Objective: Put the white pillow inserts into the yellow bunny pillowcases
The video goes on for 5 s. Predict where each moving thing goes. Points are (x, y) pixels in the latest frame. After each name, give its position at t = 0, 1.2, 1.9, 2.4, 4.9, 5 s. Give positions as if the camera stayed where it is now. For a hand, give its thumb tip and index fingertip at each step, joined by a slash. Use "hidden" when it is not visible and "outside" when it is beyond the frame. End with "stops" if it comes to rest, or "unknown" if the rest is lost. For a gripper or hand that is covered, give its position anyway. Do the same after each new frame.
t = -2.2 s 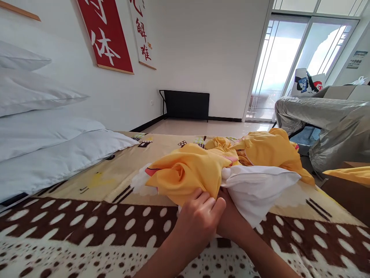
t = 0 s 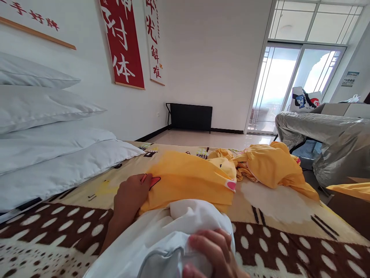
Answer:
white pillow insert: (176, 239) (191, 239) (217, 240) (213, 227) (176, 230) (174, 223)
yellow bunny pillowcase: (188, 179) (183, 190) (184, 196) (185, 188) (190, 182) (191, 174)
left hand: (153, 175)/(149, 189) (182, 204)/(191, 203) (203, 221)/(214, 218) (193, 205)/(206, 196) (76, 202)/(47, 246) (92, 193)/(66, 228)
right hand: outside/(186, 248) (194, 265)/(189, 260) (216, 210)/(211, 214) (227, 199)/(224, 200) (178, 195)/(166, 181) (184, 197)/(167, 187)

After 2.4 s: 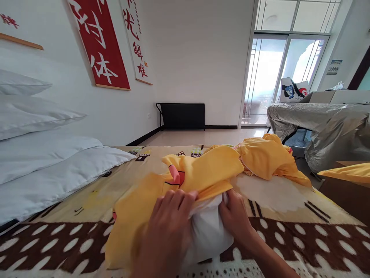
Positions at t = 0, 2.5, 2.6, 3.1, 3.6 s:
white pillow insert: (207, 230) (167, 238) (164, 232) (170, 225) hidden
yellow bunny pillowcase: (173, 193) (176, 187) (177, 178) (175, 176) (226, 226)
left hand: (182, 210)/(195, 200) (24, 233)/outside (51, 217)/(15, 266) (67, 215)/(53, 242) (144, 190)/(143, 194)
right hand: (220, 198)/(217, 200) (167, 201)/(152, 188) (174, 203)/(154, 194) (230, 183)/(229, 180) (253, 150)/(267, 155)

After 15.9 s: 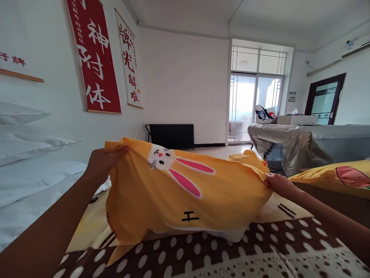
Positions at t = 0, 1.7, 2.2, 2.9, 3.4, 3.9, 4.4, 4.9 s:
white pillow insert: (205, 233) (202, 214) (208, 230) (200, 211) (196, 221) (192, 227) (186, 223) (185, 231)
yellow bunny pillowcase: (185, 193) (197, 248) (183, 244) (195, 236) (191, 243) (186, 243) (180, 229) (184, 215)
right hand: (267, 179)/(267, 182) (248, 205)/(249, 205) (242, 198)/(238, 202) (222, 216)/(219, 217) (228, 215)/(238, 223) (227, 222)/(237, 228) (229, 200)/(225, 197) (233, 212)/(226, 207)

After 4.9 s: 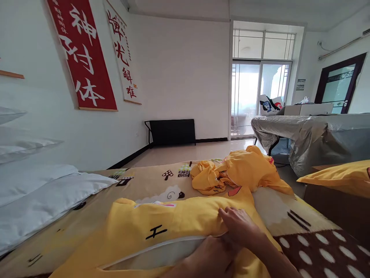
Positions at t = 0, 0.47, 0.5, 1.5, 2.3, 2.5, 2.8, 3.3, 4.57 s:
white pillow insert: (171, 253) (200, 230) (202, 229) (190, 240) (195, 242) (196, 240) (198, 237) (197, 239) hidden
yellow bunny pillowcase: (171, 232) (180, 213) (180, 213) (168, 222) (168, 224) (171, 222) (172, 221) stops
right hand: (233, 227)/(224, 219) (237, 209)/(229, 204) (237, 209)/(228, 204) (239, 208)/(231, 201) (240, 208)/(231, 205) (243, 204)/(233, 200) (237, 202)/(232, 198) (239, 203)/(228, 195) (249, 198)/(240, 195)

